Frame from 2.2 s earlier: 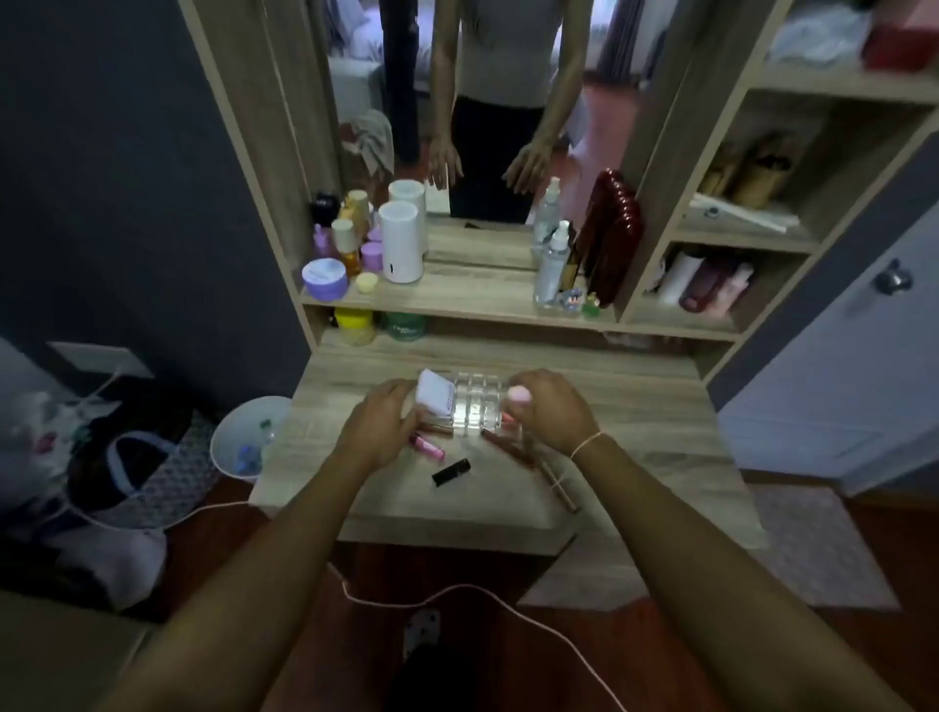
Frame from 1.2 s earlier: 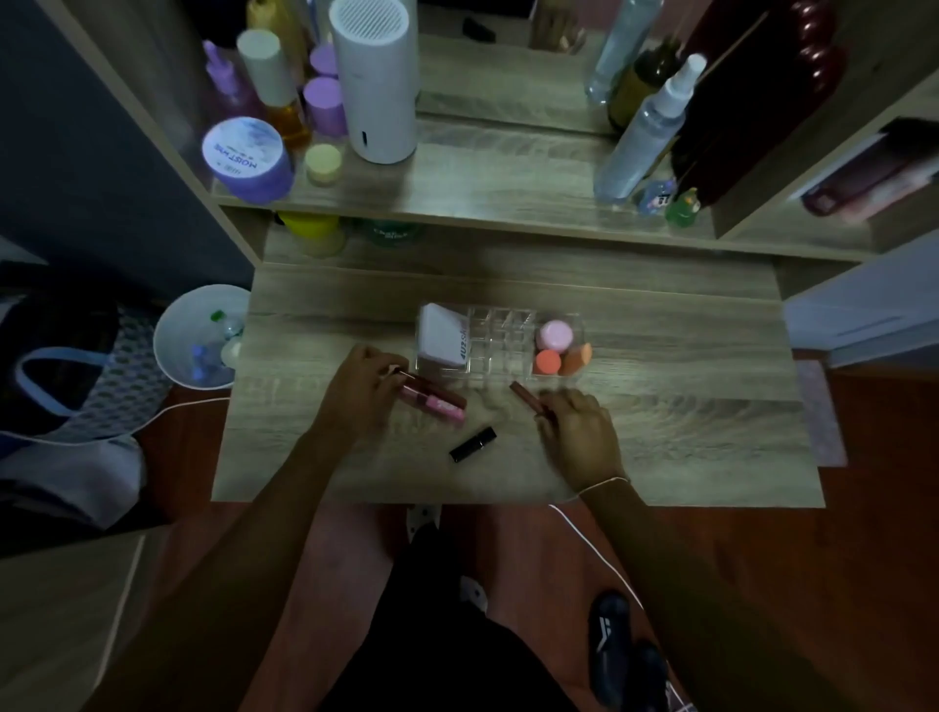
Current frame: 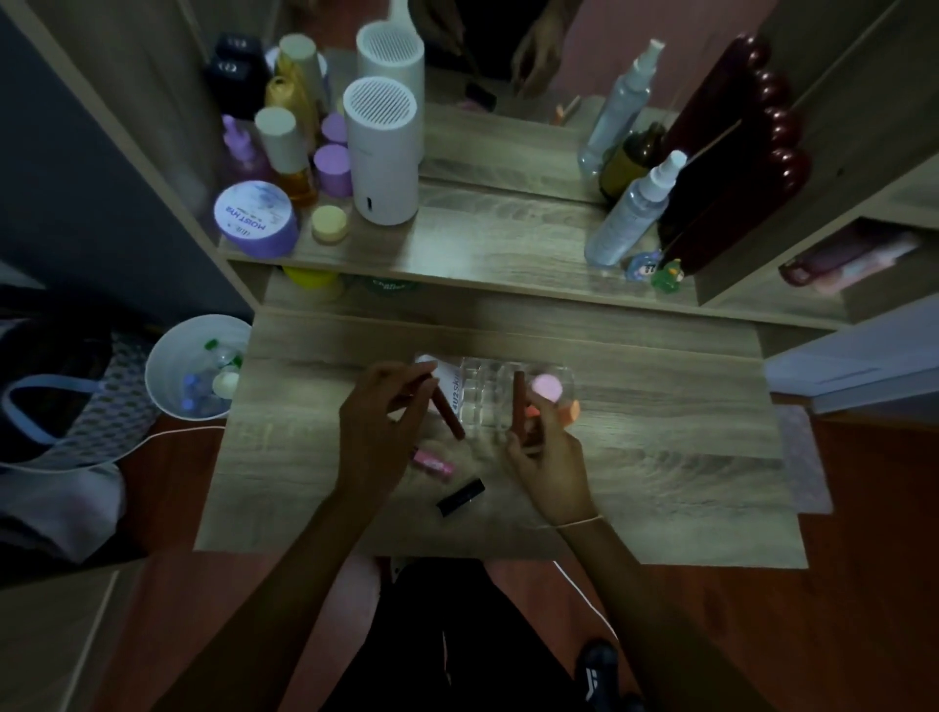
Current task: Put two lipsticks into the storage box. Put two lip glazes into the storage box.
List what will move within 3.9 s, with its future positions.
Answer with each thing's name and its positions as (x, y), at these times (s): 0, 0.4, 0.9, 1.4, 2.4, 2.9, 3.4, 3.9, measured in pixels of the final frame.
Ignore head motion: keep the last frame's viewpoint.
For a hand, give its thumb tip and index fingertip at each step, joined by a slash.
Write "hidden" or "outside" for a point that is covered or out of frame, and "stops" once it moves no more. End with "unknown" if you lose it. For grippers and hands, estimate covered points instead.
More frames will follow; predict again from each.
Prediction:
slim reddish-brown lipstick: (445, 408) (467, 339) (468, 354) (474, 356) stops
slim reddish-brown lipstick: (519, 404) (516, 398) (516, 385) (508, 367) (502, 357) (495, 362) stops
pink lip glaze tube: (431, 462) (431, 462) (431, 462) (431, 462) (431, 462) (431, 462) (439, 463) (455, 443)
silver-capped lip glaze tube: (590, 506) (590, 506) (590, 506) (590, 506) (590, 506) (590, 506) (579, 482) (545, 481)
left hand: (424, 385)/(425, 362) (482, 346)/(476, 307) (485, 360)/(477, 308) (481, 358)/(478, 318) (404, 435)/(389, 397) (432, 450)/(446, 445) (428, 477)/(430, 462) (444, 460)/(446, 439)
right hand: (508, 434)/(518, 395) (513, 421)/(513, 397) (514, 403)/(515, 401) (514, 371)/(508, 362) (500, 370)/(507, 351) (546, 387)/(553, 364) (571, 491)/(589, 464) (542, 494)/(548, 472)

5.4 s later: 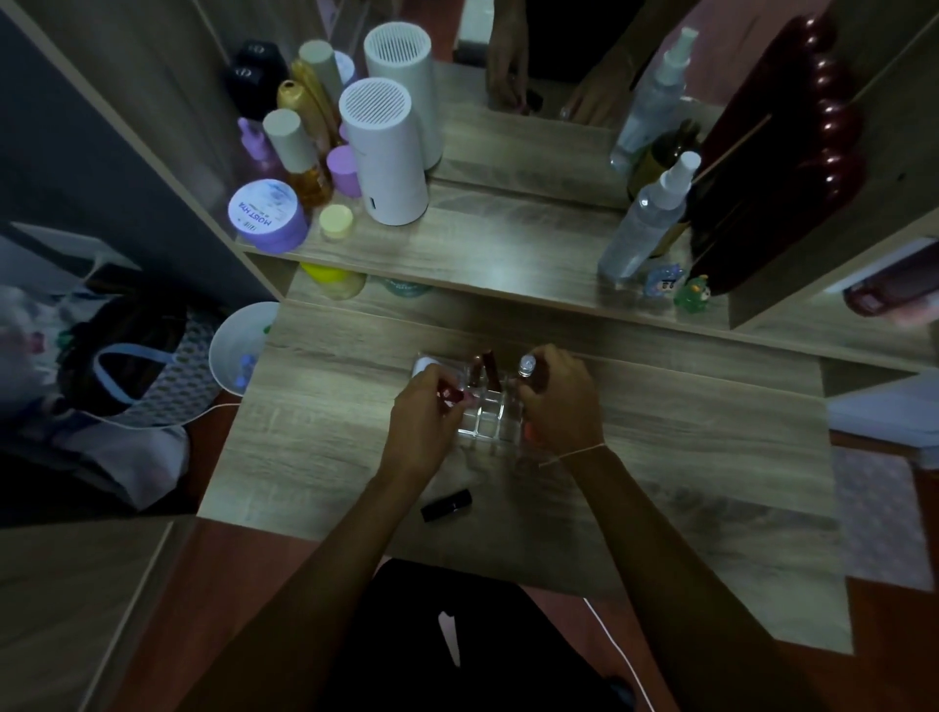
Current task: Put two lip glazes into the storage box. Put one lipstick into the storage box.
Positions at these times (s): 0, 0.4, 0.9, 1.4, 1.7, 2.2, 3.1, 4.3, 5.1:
pink lip glaze tube: (450, 395) (462, 389) (469, 388) (480, 392) stops
black lipstick: (446, 505) (446, 505) (446, 505) (446, 505) (440, 512) (505, 419) (503, 401) stops
left hand: (474, 402)/(460, 388) (479, 402)/(469, 389) (476, 404)/(465, 390) (392, 461)/(398, 431) (405, 475)/(401, 424) (413, 480)/(404, 428) (410, 478)/(402, 434) (443, 394)/(447, 350) (467, 402)/(472, 357)
right hand: (520, 384)/(525, 369) (519, 394)/(524, 373) (511, 395)/(528, 357) (456, 496)/(452, 468) (445, 531)/(442, 507) (487, 425)/(509, 424) (496, 416)/(505, 392) (504, 352)/(502, 327) (501, 373)/(500, 360)

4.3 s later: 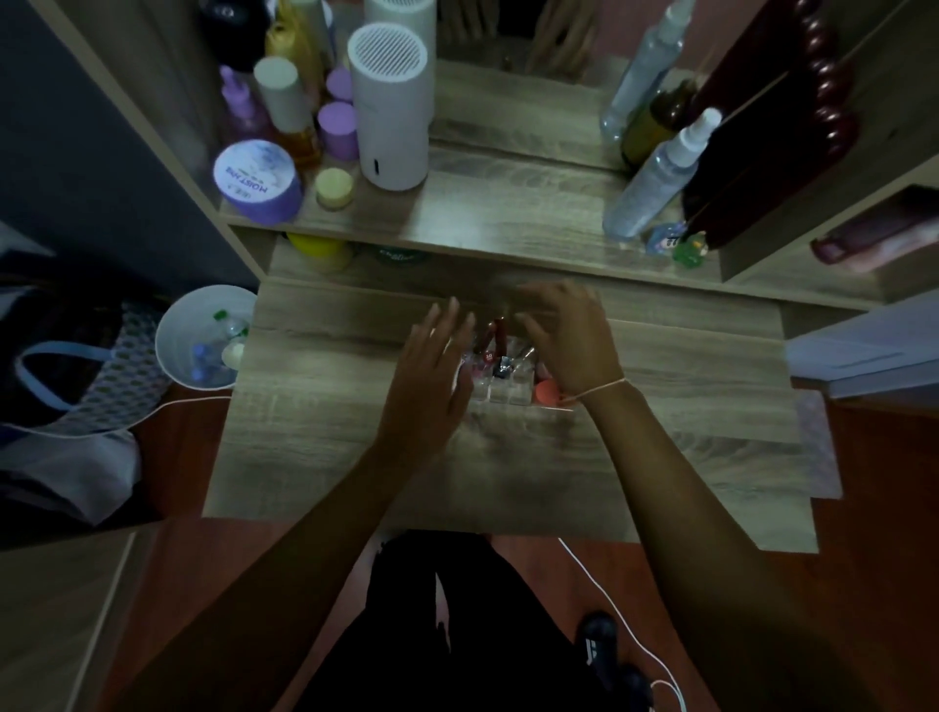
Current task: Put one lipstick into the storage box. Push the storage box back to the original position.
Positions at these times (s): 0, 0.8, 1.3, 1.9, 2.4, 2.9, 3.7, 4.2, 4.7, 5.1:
clear acrylic cosmetics storage box: (506, 377) (506, 377) (506, 377) (506, 377) (506, 377) (506, 377) (516, 375) (583, 369) (641, 360) (656, 353)
left hand: (467, 363)/(466, 319) (488, 369)/(486, 324) (486, 372)/(490, 319) (484, 370)/(481, 321) (416, 426)/(401, 385) (428, 430)/(415, 388) (428, 406)/(427, 386) (496, 396)/(494, 379) (563, 382)/(555, 368) (582, 376)/(572, 367)
right hand: (522, 317)/(517, 292) (518, 337)/(515, 325) (517, 344)/(516, 325) (550, 349)/(556, 320) (594, 429)/(595, 412) (579, 413)/(578, 404) (596, 409)/(594, 404) (661, 411)/(656, 399) (719, 399)/(711, 391) (731, 387)/(723, 383)

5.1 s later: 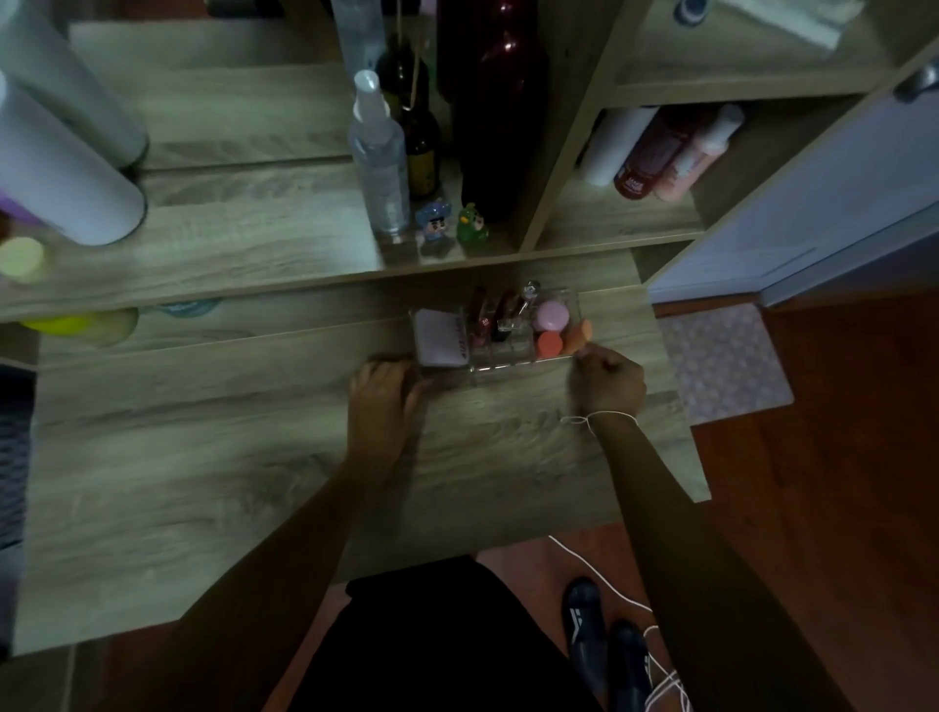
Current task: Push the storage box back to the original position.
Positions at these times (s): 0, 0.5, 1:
left hand: (421, 382)/(412, 374) (441, 410)/(407, 368) (451, 440)/(428, 401)
right hand: (586, 351)/(579, 348) (570, 379)/(576, 355) (551, 408)/(575, 379)

